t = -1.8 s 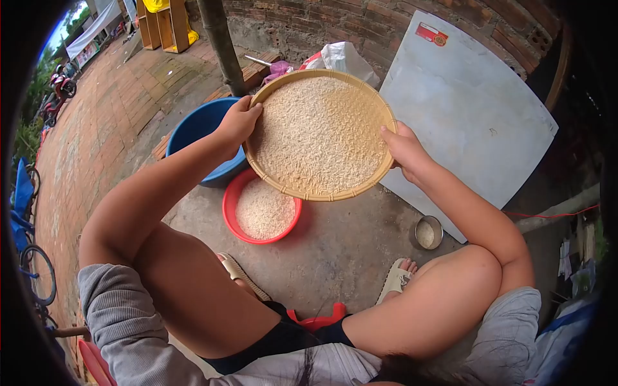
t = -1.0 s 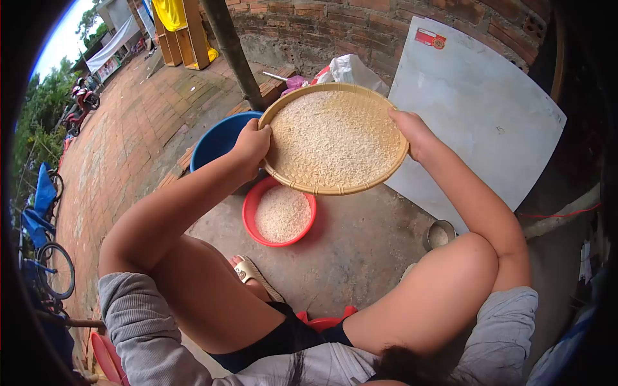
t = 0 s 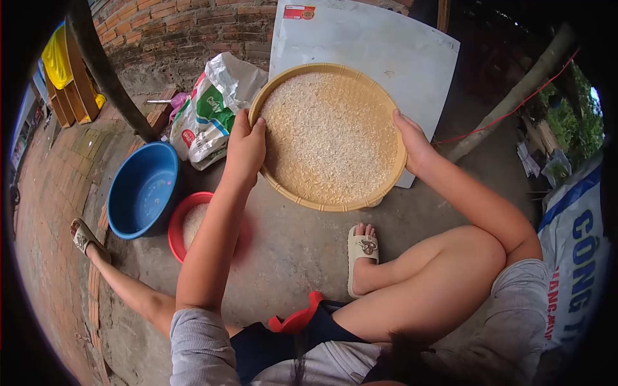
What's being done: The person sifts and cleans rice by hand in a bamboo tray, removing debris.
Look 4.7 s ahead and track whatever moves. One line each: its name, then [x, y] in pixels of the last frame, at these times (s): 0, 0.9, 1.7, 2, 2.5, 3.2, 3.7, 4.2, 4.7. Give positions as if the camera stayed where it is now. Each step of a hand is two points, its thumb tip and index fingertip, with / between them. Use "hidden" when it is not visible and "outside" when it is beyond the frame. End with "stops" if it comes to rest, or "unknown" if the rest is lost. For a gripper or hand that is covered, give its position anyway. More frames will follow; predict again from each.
round bamboo tray with rice: [328, 137] [364, 168] [373, 165] [362, 174] [346, 168] [363, 174] [360, 163] [361, 170] [356, 160]
left hand: [262, 119]/[261, 113] [323, 145]/[324, 144] [336, 146]/[337, 147] [328, 153]/[327, 153] [304, 152]/[306, 152] [321, 159]/[321, 157] [321, 147]/[319, 148] [321, 152]/[319, 153] [320, 137]/[319, 137]
right hand: [391, 112]/[376, 117] [407, 157]/[401, 161] [413, 155]/[407, 156] [400, 167]/[395, 167] [387, 154]/[382, 157] [398, 157]/[393, 159] [394, 147]/[388, 150] [395, 156]/[391, 159] [394, 152]/[391, 154]

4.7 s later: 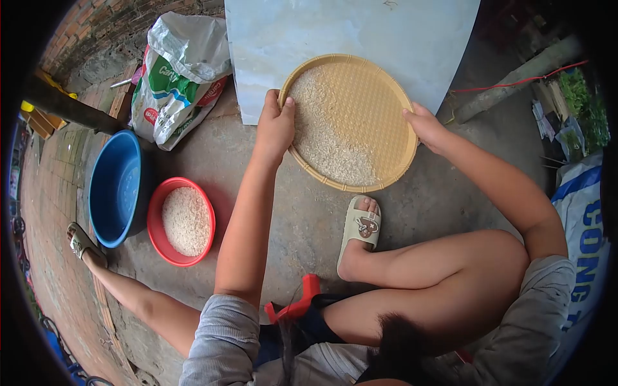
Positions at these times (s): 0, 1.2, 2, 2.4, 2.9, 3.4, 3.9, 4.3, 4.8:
round bamboo tray with rice: [348, 123] [359, 140] [335, 133] [339, 107] [213, 160] [157, 173] [175, 191] [161, 163] [123, 176]
left hand: [291, 98]/[291, 97] [305, 124]/[301, 125] [231, 138]/[243, 160] unknown
right hand: [402, 109]/[396, 111] [401, 114]/[393, 117] [386, 103]/[382, 107] [383, 89]/[375, 93] [256, 87]/[254, 96] [218, 108]/[218, 119] [228, 109]/[231, 118] [182, 100]/[188, 105] [140, 107]/[149, 110]

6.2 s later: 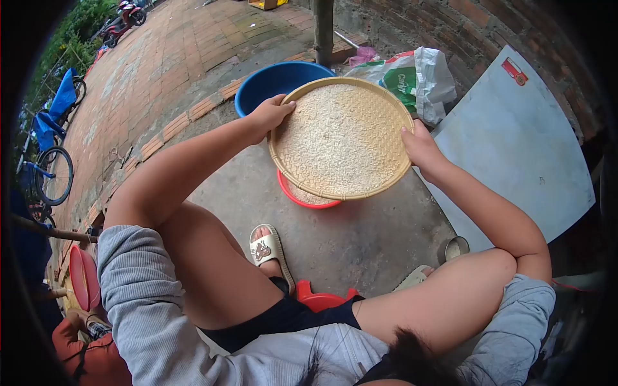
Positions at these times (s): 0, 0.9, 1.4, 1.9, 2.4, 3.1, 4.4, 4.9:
round bamboo tray with rice: [341, 138] [385, 154] [337, 161] [318, 176] [320, 174] [344, 181] stops
left hand: [297, 105]/[299, 106] [339, 121]/[337, 124] [295, 140]/[295, 144] [283, 154]/[281, 159] [284, 158]/[281, 159] [310, 159]/[303, 160] [345, 181]/[344, 174] [358, 162]/[353, 155]
right hand: [404, 128]/[399, 129] [433, 146]/[428, 147] [380, 152]/[377, 154] [357, 169]/[358, 169] [356, 163]/[360, 165] [376, 166]/[382, 172] [385, 169]/[377, 165] [376, 169]/[366, 167]

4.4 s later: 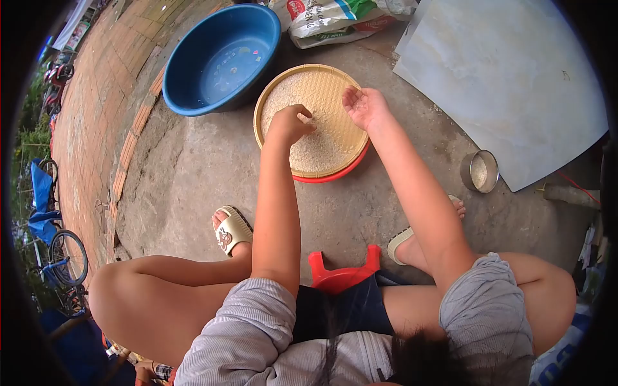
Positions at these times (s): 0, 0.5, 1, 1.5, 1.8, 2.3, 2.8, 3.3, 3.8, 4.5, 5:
round bamboo tray with rice: [312, 121] [312, 121] [312, 121] [312, 121] [312, 121] [312, 121] [312, 121] [308, 116] [319, 130] stops
left hand: [312, 125]/[308, 116] [316, 96]/[308, 90] [314, 100]/[312, 98] [347, 99]/[339, 86] [348, 107]/[341, 87] [349, 104]/[341, 84] [333, 93]/[325, 84] [257, 112]/[249, 103] [265, 116]/[263, 114] [257, 117]/[252, 109] [259, 99]/[272, 89]
right hand: [361, 90]/[349, 89] [348, 94]/[334, 96] [365, 89]/[353, 89] [387, 83]/[388, 89] [465, 112]/[468, 119] [490, 157]/[489, 158] [391, 89]/[384, 68] [352, 94]/[347, 69] [369, 103]/[358, 85] [319, 125]/[318, 122] [279, 117]/[278, 112]

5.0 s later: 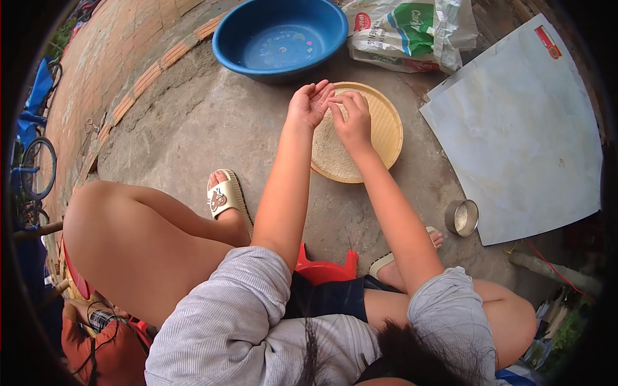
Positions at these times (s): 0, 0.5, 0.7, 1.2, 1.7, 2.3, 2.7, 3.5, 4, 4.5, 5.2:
left hand: [312, 84]/[325, 81] [310, 95]/[322, 96] [328, 91]/[340, 91] [316, 96]/[327, 97] [328, 93]/[339, 92] [328, 97]/[342, 99] [322, 93]/[334, 91] [395, 103]/[392, 115] [461, 145]/[466, 126] [466, 173]/[469, 152] [438, 123]/[437, 122]
right hand: [331, 106]/[332, 102] [333, 117]/[331, 114] [339, 103]/[335, 96] [349, 132]/[347, 127] [346, 110]/[345, 102] [352, 113]/[352, 110] [355, 130]/[357, 125] [397, 111]/[381, 104] [441, 126]/[435, 119] [448, 142]/[445, 142] [476, 194]/[487, 198]

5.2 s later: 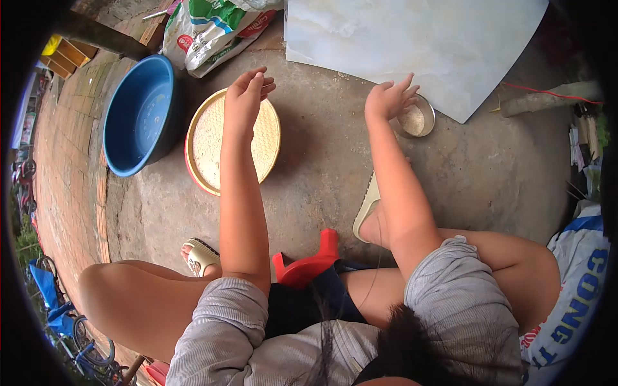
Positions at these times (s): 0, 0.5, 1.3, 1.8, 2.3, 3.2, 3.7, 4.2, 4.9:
left hand: [260, 74]/[268, 70] [146, 137]/[154, 130] [151, 159]/[159, 152] [163, 143]/[170, 136] [155, 164]/[160, 151] [174, 140]/[180, 127] [240, 94]/[235, 89] [355, 86]/[344, 69] [303, 72]/[307, 73]
right hand: [395, 86]/[412, 80] [214, 142]/[207, 139] [195, 158]/[192, 156] [170, 150]/[169, 148] [202, 165]/[197, 159] [174, 146]/[168, 137] [241, 90]/[223, 96] [355, 70]/[338, 70] [386, 76]/[391, 75]

